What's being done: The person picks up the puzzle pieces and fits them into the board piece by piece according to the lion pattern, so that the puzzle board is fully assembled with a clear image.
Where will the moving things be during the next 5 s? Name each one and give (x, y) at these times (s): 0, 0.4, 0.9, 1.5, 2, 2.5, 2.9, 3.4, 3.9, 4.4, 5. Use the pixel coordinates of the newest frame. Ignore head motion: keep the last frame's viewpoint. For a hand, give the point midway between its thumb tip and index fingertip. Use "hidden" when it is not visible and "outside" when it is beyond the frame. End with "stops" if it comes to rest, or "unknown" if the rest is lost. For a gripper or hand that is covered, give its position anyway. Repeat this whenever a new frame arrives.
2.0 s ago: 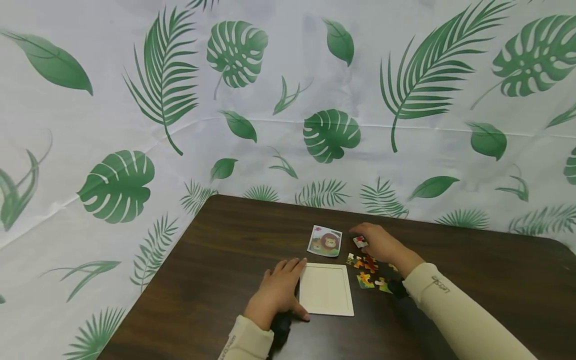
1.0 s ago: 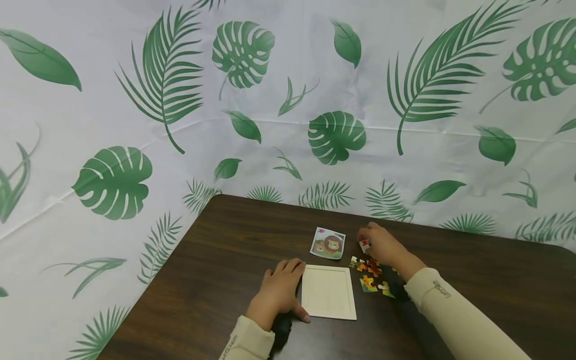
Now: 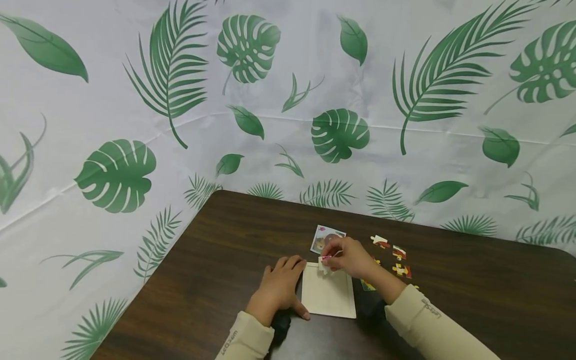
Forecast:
white puzzle piece with pink mark: (325, 264) (316, 273) stops
right hand: (325, 261) (317, 267) (316, 266) (315, 266) (315, 268) (315, 274) (314, 274) (312, 269) (339, 247) (371, 238) (380, 238)

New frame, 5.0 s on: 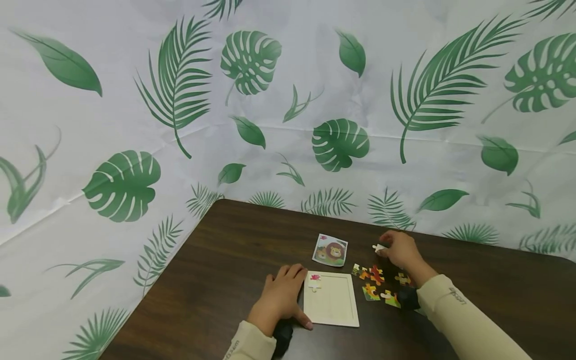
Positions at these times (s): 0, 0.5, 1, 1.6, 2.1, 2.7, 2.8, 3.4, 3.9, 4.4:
white puzzle piece with red-brown patch: (380, 249) (380, 249) (379, 250) (380, 249) (374, 249) (354, 251) (349, 253) (335, 267) (331, 273) (330, 278)
right hand: (382, 246) (382, 248) (381, 249) (381, 249) (377, 246) (356, 248) (352, 250) (335, 264) (333, 269) (333, 275)

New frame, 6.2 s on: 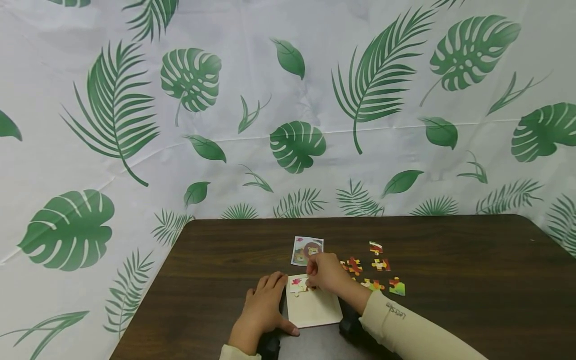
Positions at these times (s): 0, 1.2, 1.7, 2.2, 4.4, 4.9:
right hand: (311, 279) (311, 277) (310, 274) (317, 260) (374, 246) (376, 247)

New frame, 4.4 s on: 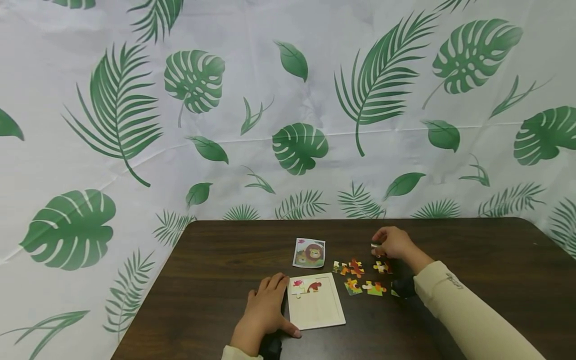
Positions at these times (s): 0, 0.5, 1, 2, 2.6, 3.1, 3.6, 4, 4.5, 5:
lion mane corner puzzle piece: (377, 249) (377, 249) (377, 248) (368, 247) (344, 255) (334, 266) (328, 272) (326, 279) (324, 283) (322, 283)
right hand: (376, 248) (378, 249) (378, 249) (367, 243) (344, 252) (334, 261) (328, 267) (326, 272) (324, 277) (323, 278)

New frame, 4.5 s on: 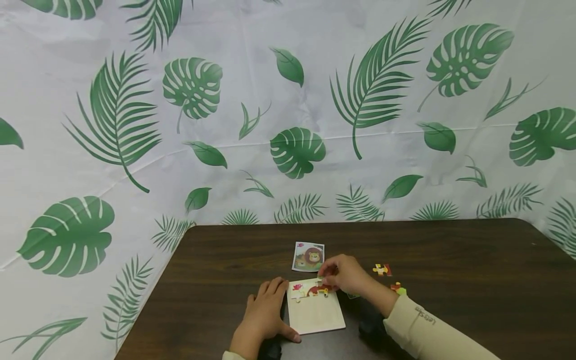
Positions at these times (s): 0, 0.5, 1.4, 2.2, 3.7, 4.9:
right hand: (323, 280) (322, 281) (323, 280) (323, 283) (341, 266) (341, 271)

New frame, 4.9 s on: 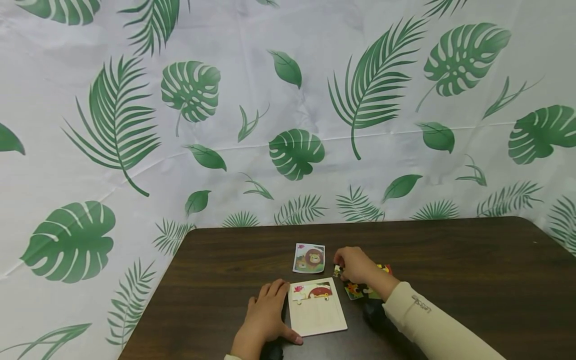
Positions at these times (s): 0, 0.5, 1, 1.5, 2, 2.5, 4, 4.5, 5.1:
green, white and orange puzzle piece: (339, 271) (339, 271) (339, 271) (338, 270) (326, 268) (315, 291) (301, 306) stops
right hand: (341, 272) (341, 272) (341, 271) (338, 269) (327, 268) (317, 285) (302, 298) (304, 298) (308, 299)

